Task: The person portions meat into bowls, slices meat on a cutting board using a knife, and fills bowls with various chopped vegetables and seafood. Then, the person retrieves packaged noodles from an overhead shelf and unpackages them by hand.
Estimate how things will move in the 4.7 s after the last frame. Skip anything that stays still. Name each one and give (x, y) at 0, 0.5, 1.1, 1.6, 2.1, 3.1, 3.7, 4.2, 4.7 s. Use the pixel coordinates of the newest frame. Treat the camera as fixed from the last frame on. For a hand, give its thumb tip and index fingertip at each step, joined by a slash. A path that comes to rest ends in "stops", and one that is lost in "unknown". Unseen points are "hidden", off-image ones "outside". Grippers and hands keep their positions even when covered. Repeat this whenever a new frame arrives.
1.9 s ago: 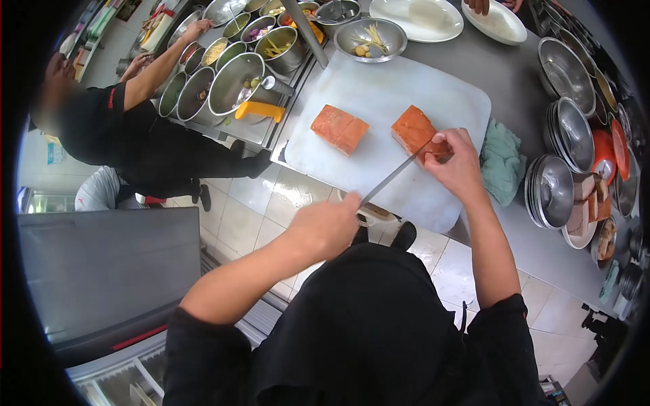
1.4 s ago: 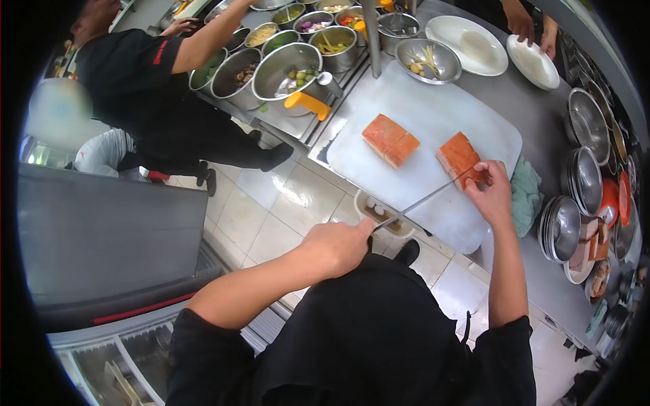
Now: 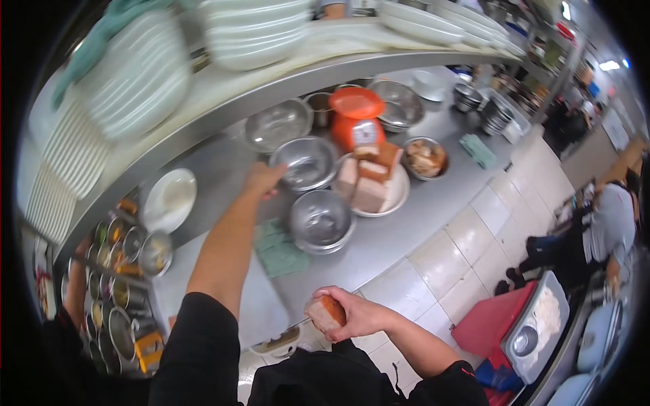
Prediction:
pork belly block: (326, 313) (304, 232) (200, 405) (180, 388) hidden hidden hidden hidden hidden
pork belly block: (185, 325) (185, 325) (184, 327) (162, 339) (173, 369) (52, 265) (76, 298) (68, 302) hidden
small steel bowl: (306, 162) (273, 201) (206, 401) (194, 380) (169, 371) (53, 271) (78, 305) (68, 303) hidden
left hand: (284, 170)/(274, 181) (239, 222)/(239, 215) outside outside/(173, 393) (154, 402)/(141, 383) (55, 279)/(56, 287) (71, 308)/(74, 309) unknown
right hand: (328, 335)/(317, 295) (316, 263)/(287, 208) (197, 343)/(165, 314) (153, 368)/(134, 341) (141, 391)/(115, 363) (198, 335)/(193, 301) (197, 336)/(193, 301) (192, 334)/(190, 304) (331, 357)/(342, 338)

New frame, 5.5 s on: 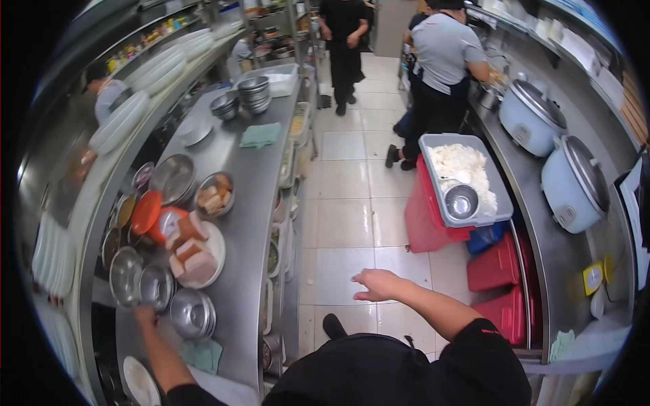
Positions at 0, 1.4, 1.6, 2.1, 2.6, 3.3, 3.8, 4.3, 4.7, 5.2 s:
small steel bowl: (155, 286) (324, 176) (327, 174) (315, 157) (313, 151) (316, 141) (312, 127) (311, 122) (305, 118) (310, 129)
left hand: (149, 307)/(148, 307) (312, 166)/(305, 170) (316, 164)/(312, 170) (307, 147)/(304, 151) (300, 135)/(296, 142) (308, 124)/(303, 132) (310, 112)/(303, 121) (312, 113)/(303, 124) (310, 106)/(302, 117) (313, 122)/(307, 129)
right hand: (357, 298)/(357, 280) (288, 132)/(288, 127) (284, 130)/(286, 127) (287, 113)/(285, 118) (282, 121)/(283, 121) (282, 125)/(282, 128) (308, 114)/(302, 117) (292, 126)/(292, 130) (311, 108)/(307, 111) (304, 108)/(302, 111)

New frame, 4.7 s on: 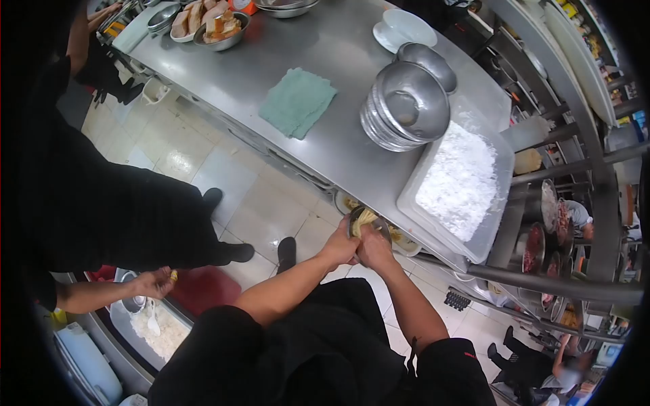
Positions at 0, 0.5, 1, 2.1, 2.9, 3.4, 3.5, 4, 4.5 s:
small steel bowl: (367, 229) (350, 230) (344, 235) (210, 65) outside outside outside outside (327, 31)
portion of thick yellow noodles: (364, 222) (353, 226) (350, 233) (203, 63) outside outside outside outside (328, 29)
left hand: (355, 239)/(347, 215) (330, 229)/(331, 216) (324, 227)/(327, 215) (182, 75)/(188, 67) outside outside outside outside (299, 37)/(303, 43)
right hand: (357, 239)/(362, 233) (373, 232)/(378, 230) (366, 214)/(371, 210) (368, 239)/(373, 239) (319, 224)/(328, 232) (318, 223)/(327, 233) (316, 213)/(326, 224) (314, 181)/(327, 197) (392, 151)/(391, 161)

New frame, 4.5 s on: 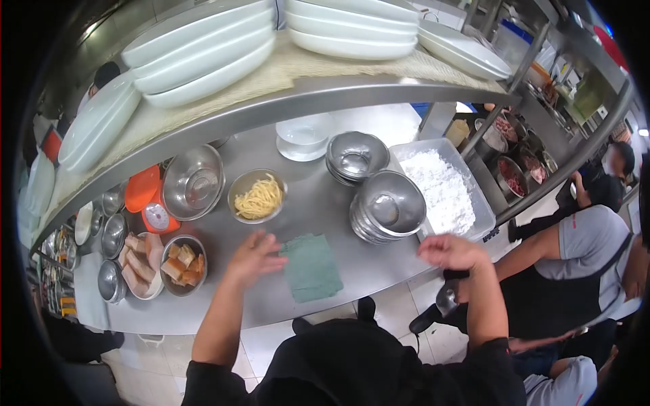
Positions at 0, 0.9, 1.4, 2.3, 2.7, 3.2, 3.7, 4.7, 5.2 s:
small steel bowl: (359, 155) (357, 141) (277, 278) (357, 316) (345, 314) (339, 314) (342, 317) (341, 317) (324, 337)
white plastic basket of chopped cabbage: hidden hidden hidden (310, 309) (309, 289) (303, 307) (306, 316) stops
left hand: (270, 235)/(268, 231) (328, 136)/(319, 130) (281, 310)/(272, 307) (361, 333)/(345, 332) (350, 332)/(330, 332) (344, 328)/(328, 330) (348, 331)/(333, 335) (348, 329)/(328, 335) (338, 345)/(316, 355)
right hand: (421, 255)/(420, 257) (475, 187)/(470, 184) (440, 267)/(426, 255) (328, 279)/(322, 266) (294, 236)/(290, 219) (320, 273)/(318, 258) (315, 263)/(313, 244) (319, 263)/(308, 250) (324, 258)/(318, 245)

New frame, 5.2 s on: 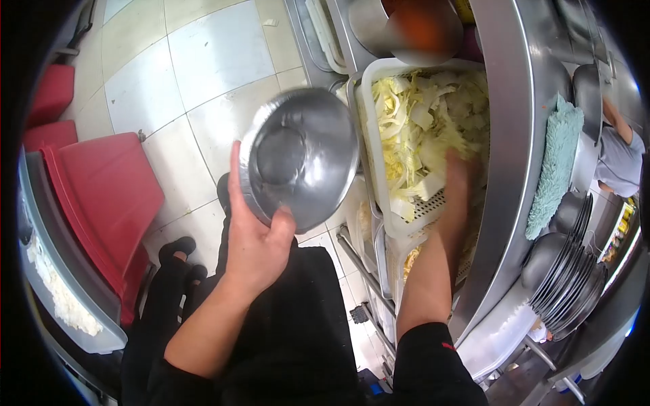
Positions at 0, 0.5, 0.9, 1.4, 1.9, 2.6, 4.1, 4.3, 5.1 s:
small steel bowl: (299, 160) (455, 139) (420, 148) (312, 102) (246, 105) (280, 43) (630, 118) hidden hidden
handful of chopped cabbage: (454, 145) (458, 150) (424, 148) (307, 100) (243, 102) (276, 39) hidden hidden hidden
clear plastic bin of thin noodles: hidden hidden hidden hidden hidden hidden hidden (363, 255) (338, 243)
left hand: (287, 209)/(240, 145) (429, 177)/(411, 112) (373, 156)/(364, 109) (244, 125)/(253, 80) (206, 126)/(210, 103) (237, 57)/(241, 45) (391, 189)/(369, 134) (320, 249)/(315, 239) (303, 260)/(297, 257)
right hand: (444, 150)/(459, 140) (455, 153)/(462, 140) (458, 162)/(464, 148) (424, 60)/(433, 35) (401, 19)/(403, 14) (438, 11)/(447, 11) (315, 300)/(332, 273) (319, 289)/(333, 273) (356, 245)/(363, 243)

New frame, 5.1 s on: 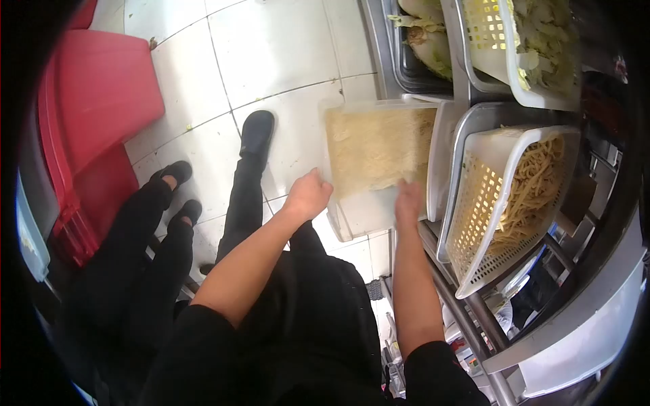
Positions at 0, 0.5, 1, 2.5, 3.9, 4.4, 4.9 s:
small steel bowl: hidden hidden hidden hidden hidden outside (433, 403)
left hand: (326, 183)/(317, 181) (323, 183)/(318, 178) (323, 184)/(317, 179) (355, 185)/(344, 176) unknown
right hand: (401, 179)/(407, 182) (396, 145)/(387, 142) (392, 183)/(392, 181) (428, 172)/(441, 174) outside (465, 381)/(467, 375) outside

